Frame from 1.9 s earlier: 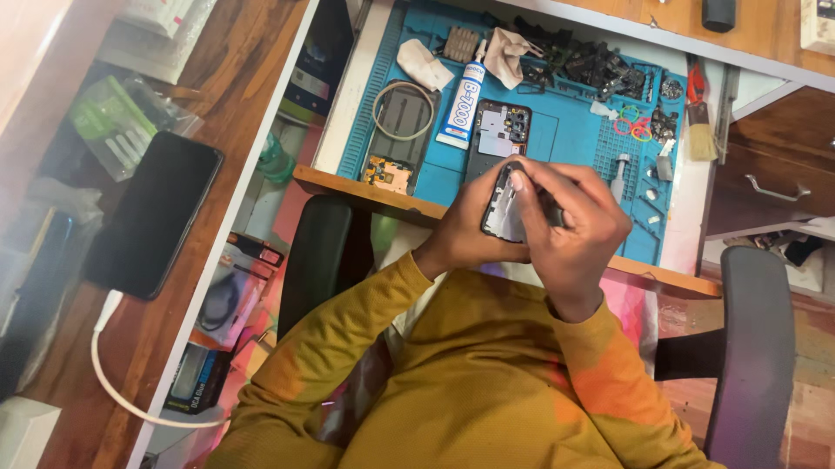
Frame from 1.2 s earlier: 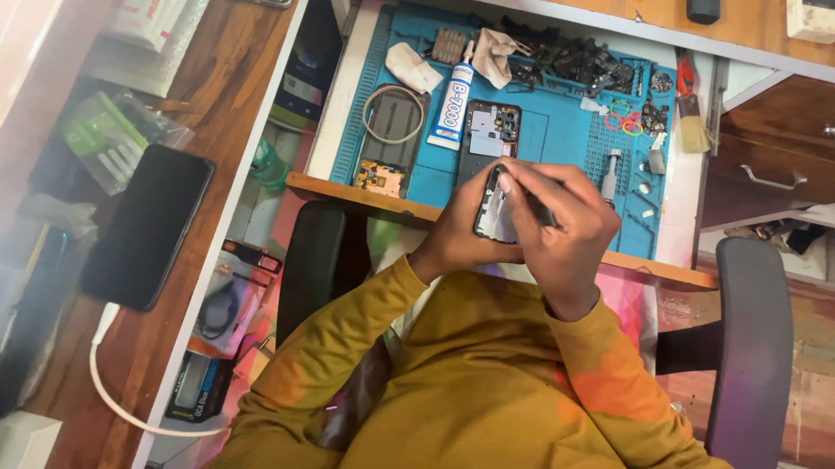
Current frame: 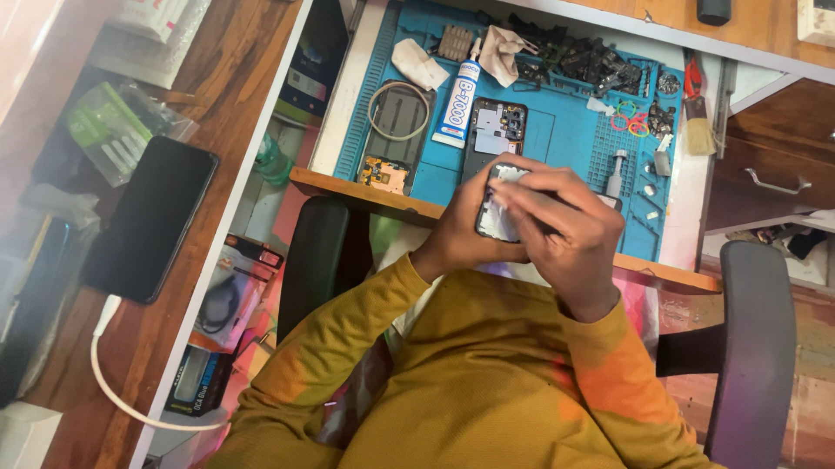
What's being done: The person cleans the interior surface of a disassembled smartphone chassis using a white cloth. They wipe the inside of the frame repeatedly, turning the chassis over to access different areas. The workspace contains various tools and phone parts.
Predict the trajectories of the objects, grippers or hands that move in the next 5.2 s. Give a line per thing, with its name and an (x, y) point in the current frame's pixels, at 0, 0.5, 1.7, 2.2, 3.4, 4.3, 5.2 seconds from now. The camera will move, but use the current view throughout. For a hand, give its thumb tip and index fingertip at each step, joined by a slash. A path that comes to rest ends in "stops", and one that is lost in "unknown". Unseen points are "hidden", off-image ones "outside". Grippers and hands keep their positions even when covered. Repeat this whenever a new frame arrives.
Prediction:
black phone chassis with silver interior: (502, 208) (506, 212) (502, 209) (502, 208) (500, 207) (513, 220) (516, 222)
left hand: (532, 254)/(531, 168) (533, 255)/(533, 167) (531, 262)/(538, 181) (529, 260)/(529, 176) (527, 261)/(530, 183) (537, 261)/(533, 181) (535, 265)/(542, 188)
right hand: (503, 195)/(501, 178) (507, 183)/(512, 164) (493, 222)/(487, 202) (491, 222)/(484, 203) (488, 224)/(483, 207) (515, 184)/(513, 162) (525, 208)/(505, 189)

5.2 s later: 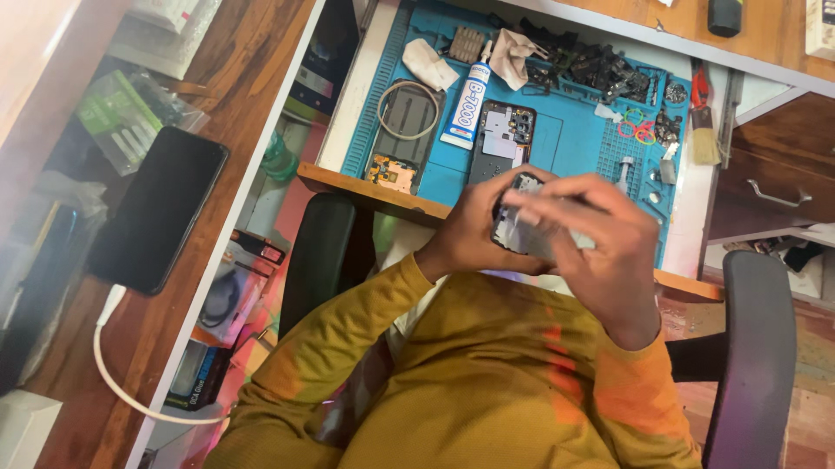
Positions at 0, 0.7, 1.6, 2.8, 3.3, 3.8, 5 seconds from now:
small flat gray scraper blade: hidden (521, 179) hidden hidden hidden (498, 212) (502, 207)
left hand: (545, 268)/(554, 190) (546, 286)/(553, 187) (536, 275)/(551, 184) (535, 269)/(556, 198) (531, 275)/(554, 198) (533, 280)/(548, 207) (531, 280)/(554, 201)
right hand: (538, 210)/(519, 191) (528, 191)/(534, 172) (508, 218)/(505, 199) (495, 246)/(491, 230) (501, 232)/(500, 214) (509, 222)/(510, 200) (516, 216)/(524, 194)

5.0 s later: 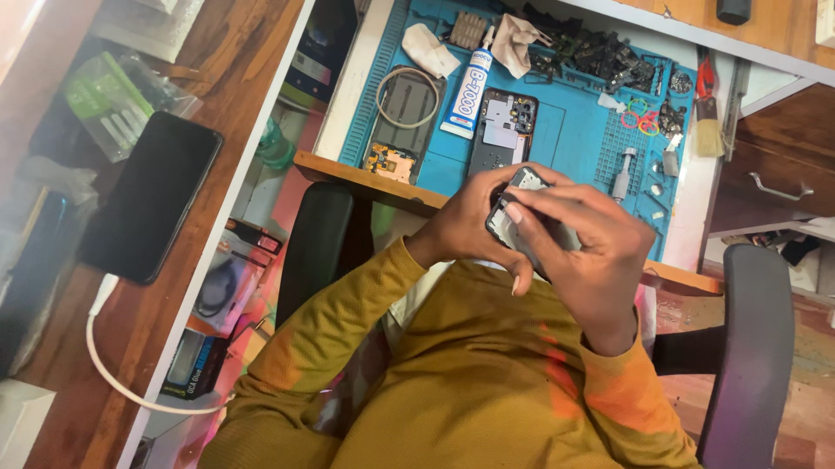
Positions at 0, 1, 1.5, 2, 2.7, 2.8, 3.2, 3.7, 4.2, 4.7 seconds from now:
black phone chassis with silver interior: (524, 218) (522, 207) (538, 240) (522, 232) (513, 235) (512, 234) (512, 235) stops
small flat gray scraper blade: (504, 199) (538, 167) (556, 149) (530, 147) (519, 158) (519, 158) (520, 159) (512, 166) stops
left hand: (532, 273)/(557, 193) (526, 271)/(553, 201) (500, 170)/(561, 131) (470, 156)/(549, 115) (494, 150)/(557, 133) (493, 150)/(555, 127) (493, 153)/(556, 129) (496, 154)/(558, 137) (494, 154)/(553, 146) (494, 154)/(563, 144)
right hand: (517, 208)/(526, 186) (508, 236)/(503, 216) (556, 164)/(573, 133) (534, 160)/(547, 137) (527, 169)/(539, 154) (526, 167)/(538, 150) (527, 167)/(539, 155) (522, 175)/(530, 160) stops

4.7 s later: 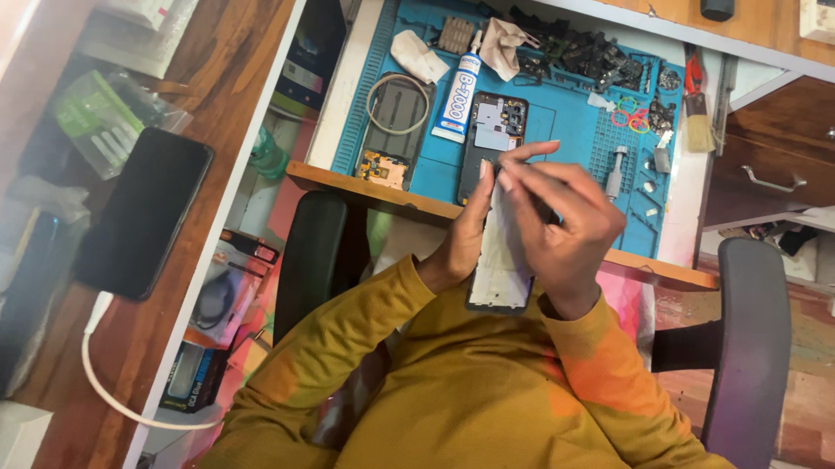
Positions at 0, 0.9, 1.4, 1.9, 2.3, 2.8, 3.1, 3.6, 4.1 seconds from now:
small flat gray scraper blade: (500, 168) (511, 165) (522, 166) (520, 169) (530, 171) (524, 174) (539, 170) (561, 173) (572, 174)
red and black screwdriver: hidden hidden hidden (558, 208) (568, 204) (566, 206) (573, 201) (603, 198) (605, 196)
left hand: (484, 158)/(552, 146) (491, 164)/(550, 161) (495, 167)/(552, 163) (500, 173)/(553, 171) (498, 174)/(553, 173) (498, 175)/(558, 175) (491, 170)/(557, 168) (484, 172)/(532, 129) (482, 165)/(516, 160)
right hand: (510, 179)/(518, 162) (517, 175)/(528, 160) (523, 173)/(533, 158) (523, 177)/(533, 166) (529, 180)/(533, 169) (528, 183)/(539, 172) (540, 179)/(551, 165) (561, 183)/(579, 146) (565, 177)/(559, 171)

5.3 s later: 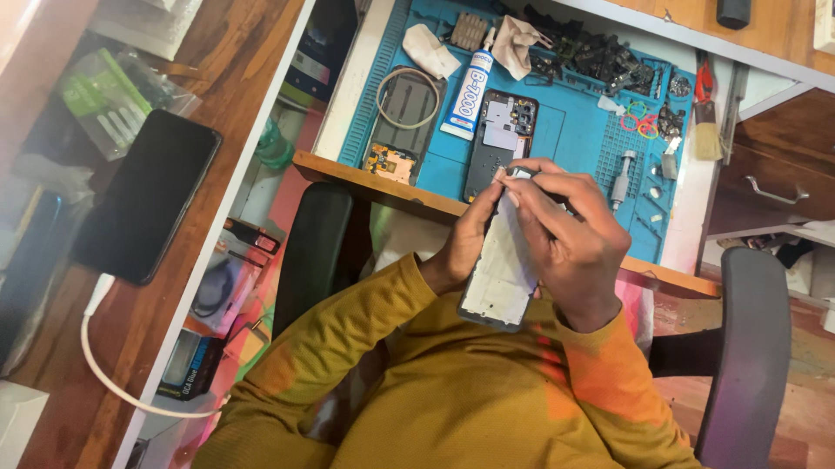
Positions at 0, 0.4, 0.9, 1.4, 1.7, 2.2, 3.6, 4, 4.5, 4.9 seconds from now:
black phone chassis with silver interior: (504, 254) (501, 252) (501, 251) (502, 250) (502, 249) (501, 248) (503, 251) (497, 250) (493, 241) (497, 243)
small flat gray scraper blade: (506, 186) (513, 179) (511, 181) (511, 185) (516, 175) (507, 186) hidden (499, 182) (498, 180) (479, 213)
left hand: (490, 181)/(535, 183) (491, 176)/(544, 179) (496, 168)/(557, 169) (498, 166)/(562, 167) (499, 160)/(568, 163) (496, 156)/(563, 165) (493, 168)/(554, 180) (490, 180)/(549, 205) (483, 166)/(543, 220) (482, 166)/(537, 176)
right hand: (516, 193)/(512, 174) (519, 186)/(522, 169) (520, 186)/(522, 170) (523, 194)/(522, 173) (526, 184)/(529, 164) (518, 198)/(519, 176) (509, 207)/(498, 189) (510, 189)/(512, 169) (508, 188)/(510, 174) (491, 217)/(487, 200)

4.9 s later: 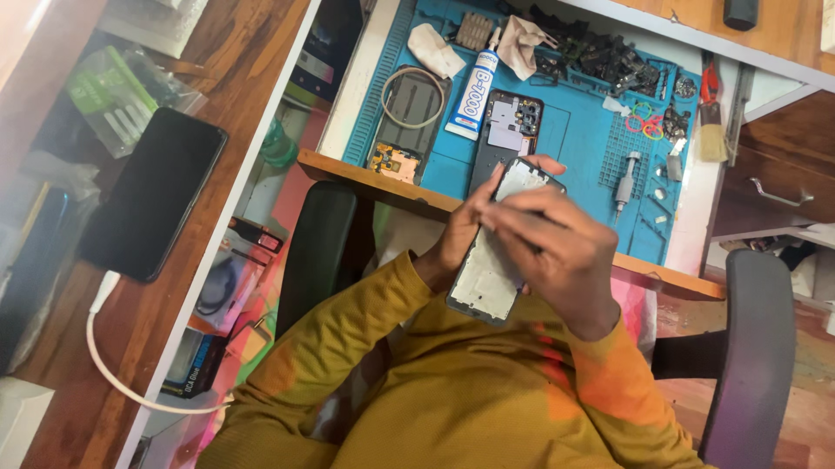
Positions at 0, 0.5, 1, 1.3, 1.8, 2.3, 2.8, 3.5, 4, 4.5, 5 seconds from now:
small flat gray scraper blade: (481, 214) (492, 193) (499, 187) (475, 222) (486, 212) (515, 183) (510, 191) (503, 181) (507, 193) (486, 218) (503, 189)
left hand: (485, 167)/(541, 176) (486, 170)/(553, 203) (484, 162)/(549, 210) (487, 163)/(537, 174) (476, 175)/(526, 173) (493, 153)/(560, 157) (492, 153)/(555, 166) (488, 163)/(545, 208) (478, 156)/(548, 175) (490, 156)/(541, 172) (491, 170)/(547, 232)
right hand: (494, 218)/(490, 201) (506, 207)/(504, 187) (516, 198)/(512, 179) (490, 228)/(484, 212) (499, 221)/(493, 202) (526, 194)/(530, 171) (520, 201)/(525, 181) (522, 196)/(514, 171) (519, 202)/(522, 183) (496, 227)/(493, 209) (519, 196)/(508, 174)

